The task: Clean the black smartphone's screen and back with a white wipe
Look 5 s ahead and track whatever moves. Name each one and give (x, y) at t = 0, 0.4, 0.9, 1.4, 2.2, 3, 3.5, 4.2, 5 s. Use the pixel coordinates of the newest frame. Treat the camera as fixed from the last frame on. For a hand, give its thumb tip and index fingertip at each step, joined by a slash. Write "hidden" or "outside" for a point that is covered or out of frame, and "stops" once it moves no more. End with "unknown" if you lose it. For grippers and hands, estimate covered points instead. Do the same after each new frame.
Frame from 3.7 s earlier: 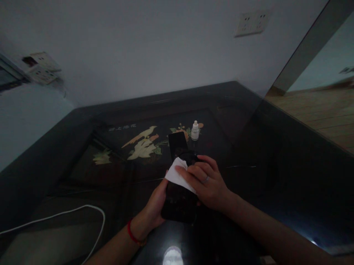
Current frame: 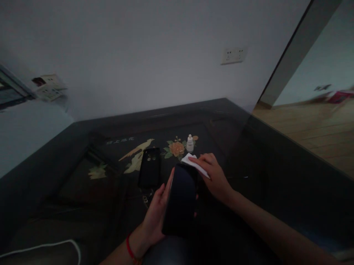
black smartphone with dark blue back: (181, 199) (183, 207) (183, 203) (182, 189) (181, 190) (175, 192) (170, 184) (176, 194) (176, 192)
white wipe: (193, 163) (180, 179) (183, 176) (165, 214) (164, 224) (164, 235) (171, 212) (182, 181) (187, 172)
left hand: (168, 184)/(174, 172) (169, 185)/(185, 177) (165, 183)/(179, 175) (161, 181)/(173, 171) (161, 181)/(174, 172) (158, 178)/(169, 168) (155, 175)/(163, 164) (161, 179)/(170, 168) (162, 180)/(170, 167)
right hand: (197, 165)/(188, 158) (190, 182)/(180, 175) (188, 187)/(178, 179) (181, 206)/(170, 201) (178, 218)/(167, 213) (178, 225)/(168, 222) (180, 213)/(170, 209) (189, 186)/(181, 180) (192, 182)/(184, 173)

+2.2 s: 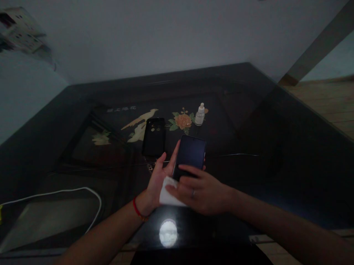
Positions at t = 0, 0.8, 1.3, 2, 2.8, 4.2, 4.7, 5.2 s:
black smartphone with dark blue back: (189, 163) (182, 164) (176, 156) (183, 165) (184, 164) (184, 161) (190, 171) (188, 162)
white wipe: (170, 192) (170, 201) (178, 183) (191, 153) (199, 144) (179, 168) (177, 168) (171, 191)
left hand: (167, 152)/(181, 144) (164, 149)/(175, 140) (160, 145)/(169, 135) (167, 150)/(177, 139) (168, 151)/(177, 139) (166, 151)/(177, 141) (170, 152)/(188, 149) (166, 150)/(182, 144)
right hand: (185, 188)/(173, 182) (185, 195)/(175, 190) (188, 185)/(177, 180) (200, 159)/(190, 152) (203, 155)/(194, 145) (193, 172)/(180, 165) (188, 169)/(177, 164) (186, 185)/(175, 179)

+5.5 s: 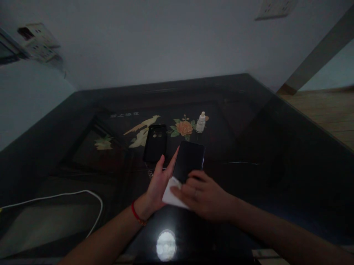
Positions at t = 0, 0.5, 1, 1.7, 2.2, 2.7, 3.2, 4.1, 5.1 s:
black smartphone with dark blue back: (188, 168) (181, 165) (176, 166) (186, 189) (189, 191) (188, 188) (182, 180) (184, 175) (184, 175)
white wipe: (173, 194) (178, 187) (190, 171) (212, 143) (183, 166) (192, 155) (194, 154) (172, 184) (176, 173)
left hand: (166, 156)/(181, 150) (163, 152)/(175, 145) (165, 154)/(175, 147) (176, 163)/(201, 171) (175, 163)/(195, 164) (172, 162)/(191, 159) (165, 156)/(183, 152) (163, 157)/(188, 153) (163, 156)/(183, 151)
right hand: (188, 191)/(177, 184) (190, 185)/(181, 181) (196, 182)/(184, 172) (211, 145)/(203, 147) (191, 167)/(184, 161) (193, 163)/(188, 156) (201, 158)/(193, 152) (184, 187)/(173, 179) (184, 178)/(175, 170)

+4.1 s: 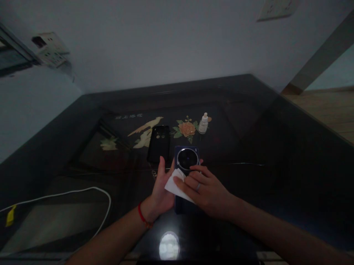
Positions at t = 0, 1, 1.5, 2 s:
white wipe: (176, 184) (179, 173) (178, 177) (177, 191)
right hand: (187, 187)/(176, 178) (187, 178)/(178, 170) (187, 188)/(177, 181) (186, 196)/(176, 188)

